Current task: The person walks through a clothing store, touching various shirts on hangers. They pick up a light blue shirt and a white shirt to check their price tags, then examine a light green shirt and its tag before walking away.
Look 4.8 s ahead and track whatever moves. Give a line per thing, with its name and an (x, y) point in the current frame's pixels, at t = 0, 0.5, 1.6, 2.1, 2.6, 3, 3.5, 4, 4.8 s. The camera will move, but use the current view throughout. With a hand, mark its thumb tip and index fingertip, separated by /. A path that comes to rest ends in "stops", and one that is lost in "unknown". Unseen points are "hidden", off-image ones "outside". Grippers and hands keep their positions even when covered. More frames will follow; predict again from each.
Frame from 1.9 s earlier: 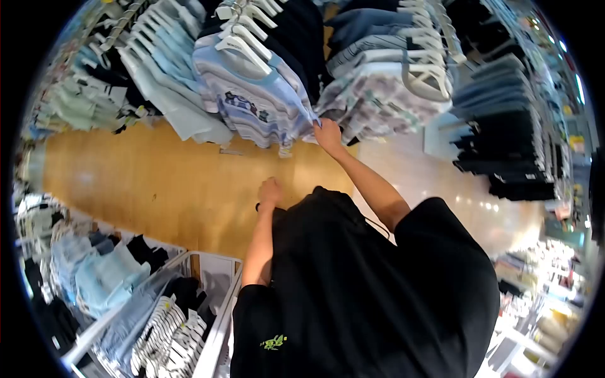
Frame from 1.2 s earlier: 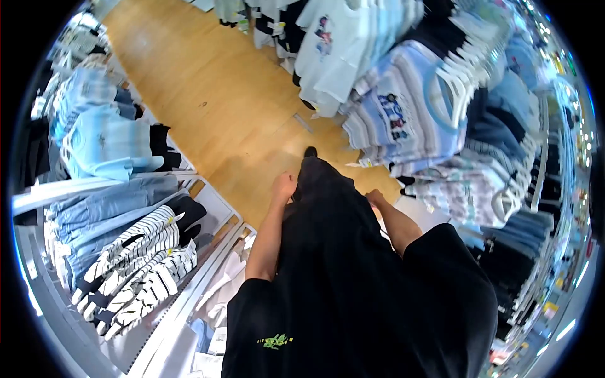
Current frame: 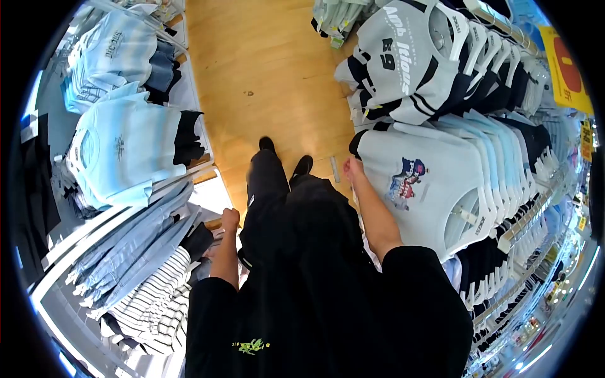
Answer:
light blue shirt with gothic lettering: (115, 49) (115, 49) (115, 49) (115, 49) (113, 52) (115, 32) (119, 15) (113, 14) outside
left hand: (233, 208)/(230, 212) (231, 162)/(230, 169) (186, 64)/(189, 69) (152, 24)/(155, 31) (139, 25)/(137, 33) (143, 11)/(146, 13) outside outside outside
right hand: (348, 154)/(348, 162) (393, 91)/(391, 103) (334, 8)/(338, 11) outside outside outside (167, 3)/(158, 6) outside outside

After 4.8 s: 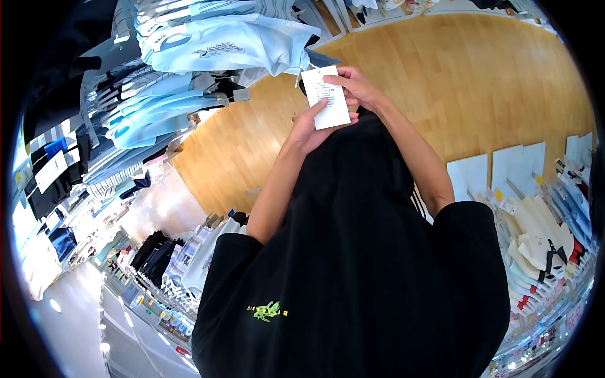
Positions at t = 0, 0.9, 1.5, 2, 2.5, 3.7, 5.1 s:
blue and white price tag: (326, 97) (329, 110) (326, 103) (340, 108) (336, 112) (333, 104) (325, 104)
left hand: (328, 97)/(346, 95) (333, 109)/(336, 101) (336, 106)/(323, 101) (325, 102)/(311, 94) (330, 105)/(312, 83) (321, 93)/(312, 86) (313, 96)/(312, 88)
right hand: (326, 79)/(321, 81) (327, 86)/(323, 81) (328, 80)/(317, 75) (347, 69)/(320, 73) (342, 74)/(323, 82) (335, 88)/(325, 84) (340, 93)/(335, 93)

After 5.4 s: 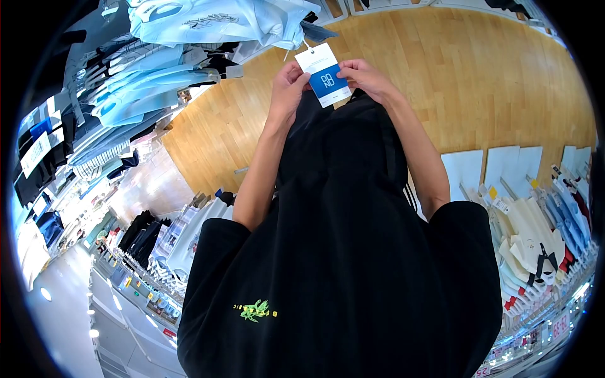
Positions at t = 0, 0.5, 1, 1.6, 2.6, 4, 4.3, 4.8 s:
light blue shirt with gothic lettering: (219, 21) (219, 23) (222, 21) (219, 17) outside outside outside hidden
blue and white price tag: (323, 76) (323, 78) (322, 78) (329, 64) hidden hidden hidden hidden
left hand: (310, 73)/(310, 65) (311, 76)/(311, 68) (310, 75)/(310, 68) (302, 79)/(303, 77) (275, 49)/(270, 41) (157, 198)/(160, 198) (122, 214)/(123, 213) (141, 216)/(142, 215)
right hand: (337, 73)/(334, 74) (335, 77)/(332, 79) (339, 69)/(335, 72) (336, 53)/(339, 55) (378, 96)/(378, 99) (228, 103)/(233, 101) (214, 91)/(217, 89) (179, 118)/(183, 119)

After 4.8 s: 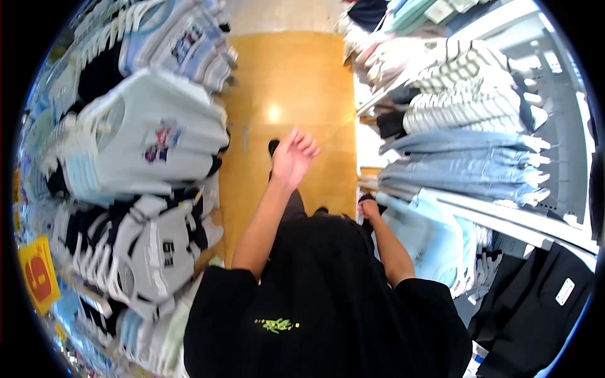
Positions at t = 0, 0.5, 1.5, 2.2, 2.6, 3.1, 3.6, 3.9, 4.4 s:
light green garment: (411, 14) (411, 14) (415, 6) outside outside stops
left hand: (294, 131)/(295, 143) (238, 80)/(238, 84) (322, 4)/(324, 6) (363, 4)/(358, 6) outside outside outside outside outside
right hand: (363, 204)/(358, 206) (354, 140)/(351, 143) (386, 22)/(386, 30) (383, 10)/(379, 14) (368, 19)/(364, 21) outside outside/(391, 2) (389, 0)/(390, 2) (347, 37)/(344, 38)

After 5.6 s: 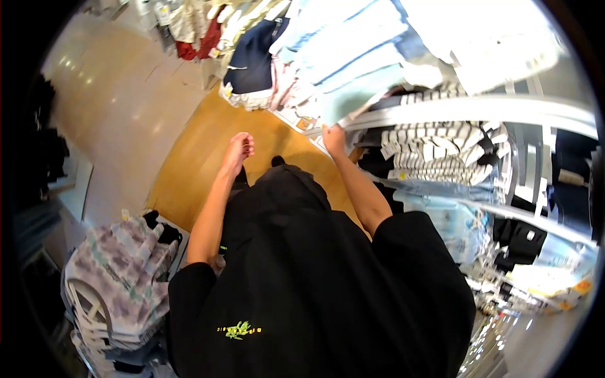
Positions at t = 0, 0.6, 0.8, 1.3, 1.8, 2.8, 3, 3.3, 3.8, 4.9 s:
left hand: (246, 134)/(250, 139) (263, 125)/(265, 131) (262, 123)/(265, 129) (250, 131)/(252, 136) (247, 138)/(249, 144) (252, 143)/(254, 147) (244, 146)/(247, 151) (237, 151)/(240, 156) (251, 162)/(252, 166) (361, 230)/(358, 235)
right hand: (326, 125)/(330, 130) (381, 158)/(385, 159) (384, 154)/(384, 152) (379, 158)/(379, 155) (374, 164)/(373, 162) (356, 170)/(358, 174) (329, 187)/(335, 191) (324, 178)/(326, 182) (320, 199)/(317, 203) (338, 261)/(334, 261)

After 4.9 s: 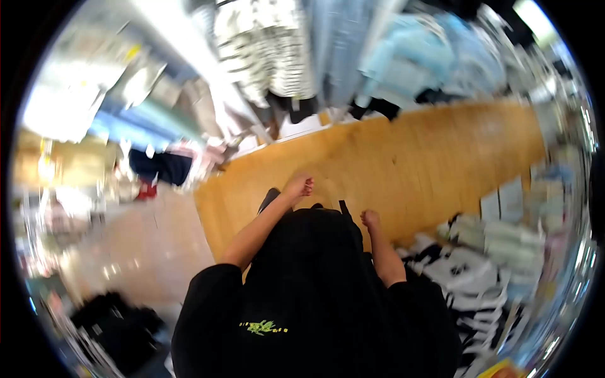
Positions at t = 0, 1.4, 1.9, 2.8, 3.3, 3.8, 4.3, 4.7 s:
left hand: (311, 176)/(313, 182) (330, 88)/(323, 91) (431, 107)/(429, 110) (438, 95)/(433, 94) (482, 104)/(479, 104) (481, 90)/(480, 87) (499, 103)/(498, 103) (517, 103)/(516, 103)
right hand: (365, 210)/(361, 213) (358, 244)/(355, 249) (456, 211)/(454, 212) (457, 193)/(455, 194) (488, 174)/(487, 175) (505, 185)/(506, 186) (518, 164)/(516, 163) (527, 160)/(526, 159)

